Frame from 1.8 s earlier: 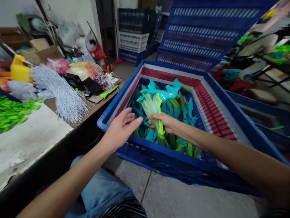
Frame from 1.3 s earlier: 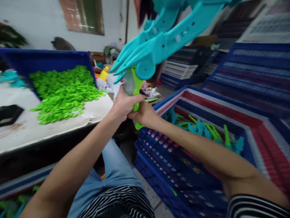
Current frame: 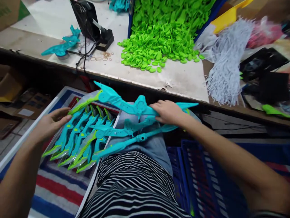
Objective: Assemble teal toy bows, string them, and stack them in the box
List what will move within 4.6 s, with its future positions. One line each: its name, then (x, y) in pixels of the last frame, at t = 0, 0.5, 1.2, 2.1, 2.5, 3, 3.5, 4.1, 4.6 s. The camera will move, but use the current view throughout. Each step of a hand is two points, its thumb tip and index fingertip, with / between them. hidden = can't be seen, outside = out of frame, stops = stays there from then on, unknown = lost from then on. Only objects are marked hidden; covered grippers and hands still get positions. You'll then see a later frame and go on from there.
teal toy bow with green tips: (140, 107) (148, 121) (147, 114) (148, 113) (148, 113) (147, 113) (148, 110) (148, 113) (148, 113)
teal toy bow with green tips: (130, 127) (136, 133) (144, 134) (144, 134) (144, 134) (144, 134) (144, 134) (143, 136) (147, 132)
small green plastic cap: hidden hidden hidden (158, 86) (149, 111) (147, 113) (148, 112) (149, 111) (149, 110)
right hand: (155, 118)/(150, 111) (163, 132)/(159, 126) (156, 84)/(155, 84) (156, 90)/(156, 88) (148, 114)/(146, 112) (144, 115)/(148, 108) (150, 100)/(149, 100) (145, 123)/(144, 111) (164, 74)/(161, 72)

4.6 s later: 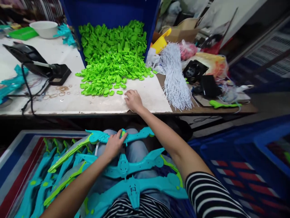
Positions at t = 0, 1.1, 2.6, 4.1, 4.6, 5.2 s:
teal toy bow with green tips: (123, 137) (125, 139) (127, 138) (121, 141) stops
small green plastic cap: hidden (124, 135) (126, 141) (121, 139) (121, 141) (121, 141)
left hand: (120, 143)/(127, 133) (129, 129)/(123, 136) (128, 141)/(124, 138) (125, 152)/(134, 147) (146, 174)/(149, 168) (156, 160)/(156, 163)
right hand: (125, 97)/(123, 95) (123, 135)/(122, 131) (124, 145)/(125, 129) unknown

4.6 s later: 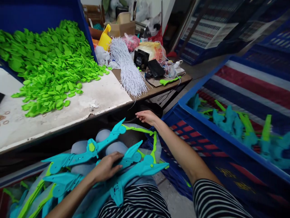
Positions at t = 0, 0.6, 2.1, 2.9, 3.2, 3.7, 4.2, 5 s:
teal toy bow with green tips: (92, 150) (92, 150) (90, 148) (90, 147) (92, 148) (87, 148) (95, 146) (83, 146)
small green plastic cap: (92, 147) (92, 147) (90, 146) (90, 146) (91, 146) (86, 147) hidden hidden
white string: (135, 103) (135, 104) (146, 111) (144, 112) (120, 134) (82, 164) (66, 165) (62, 166)
left hand: (122, 164)/(126, 158) (130, 148)/(132, 150) (147, 135)/(147, 135) (148, 135)/(145, 137) (91, 137)/(89, 140) (48, 166)/(52, 163) (60, 164)/(71, 164) outside
right hand: (135, 115)/(136, 115) (130, 115)/(129, 112) (151, 129)/(148, 131) (148, 133)/(147, 127) (148, 132)/(150, 120) (113, 134)/(110, 130) (81, 159)/(74, 153) (79, 151)/(75, 147)

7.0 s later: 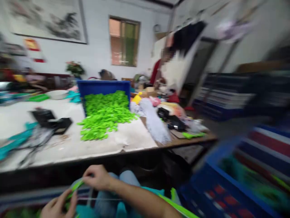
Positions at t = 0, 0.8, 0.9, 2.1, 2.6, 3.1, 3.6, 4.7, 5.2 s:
teal toy bow with green tips: (129, 193) (119, 183) (119, 184) (117, 185) (119, 186) (120, 185) (120, 183) (117, 190) (120, 185)
small green plastic cap: hidden (119, 178) (119, 180) (117, 181) (118, 183) (118, 182) (119, 178) (120, 188) hidden
white string: (106, 199) hidden hidden outside outside outside outside outside outside
left hand: (87, 185)/(86, 181) (83, 190)/(82, 194) (80, 193)/(77, 199) (86, 199)/(83, 198) (91, 199)/(87, 213) (93, 205)/(91, 213) (91, 212)/(87, 215) (53, 216)/outside outside
right hand: (80, 182)/(81, 184) (83, 201)/(78, 207) (81, 201)/(78, 206) (85, 195)/(82, 202) (88, 200)/(87, 207) (93, 194)/(92, 201) (98, 191)/(95, 174) (91, 175)/(89, 176) (97, 175)/(96, 174)

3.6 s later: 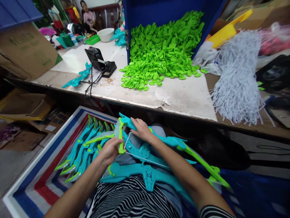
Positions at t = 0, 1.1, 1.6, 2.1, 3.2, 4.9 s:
teal toy bow with green tips: (150, 133) (146, 137) (149, 135) (146, 125) (41, 155) hidden
small green plastic cap: (150, 130) (149, 137) hidden hidden (45, 153) hidden
white string: (159, 165) (132, 155) (140, 156) (136, 143) (13, 139) hidden
left hand: (123, 138)/(121, 138) (101, 127)/(95, 125) (105, 132)/(106, 136) (96, 119)/(103, 125) (43, 155)/(35, 153) unknown
right hand: (131, 129)/(130, 117) (126, 116)/(125, 117) (131, 119)/(131, 118) (133, 121)/(133, 112) (106, 90)/(108, 92) (148, 145)/(143, 140)

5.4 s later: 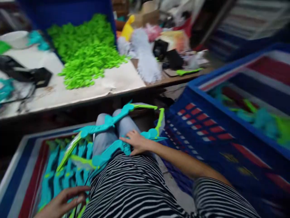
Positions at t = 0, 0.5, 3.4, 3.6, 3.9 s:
teal toy bow with green tips: (124, 147) (124, 139) (125, 140) (124, 138) (125, 137)
left hand: (81, 201)/(88, 193) (83, 161)/(84, 157) unknown
right hand: (129, 156)/(119, 139) (127, 147)/(119, 132) (122, 133)/(123, 129) (123, 137)/(122, 129) (121, 142)/(119, 130)

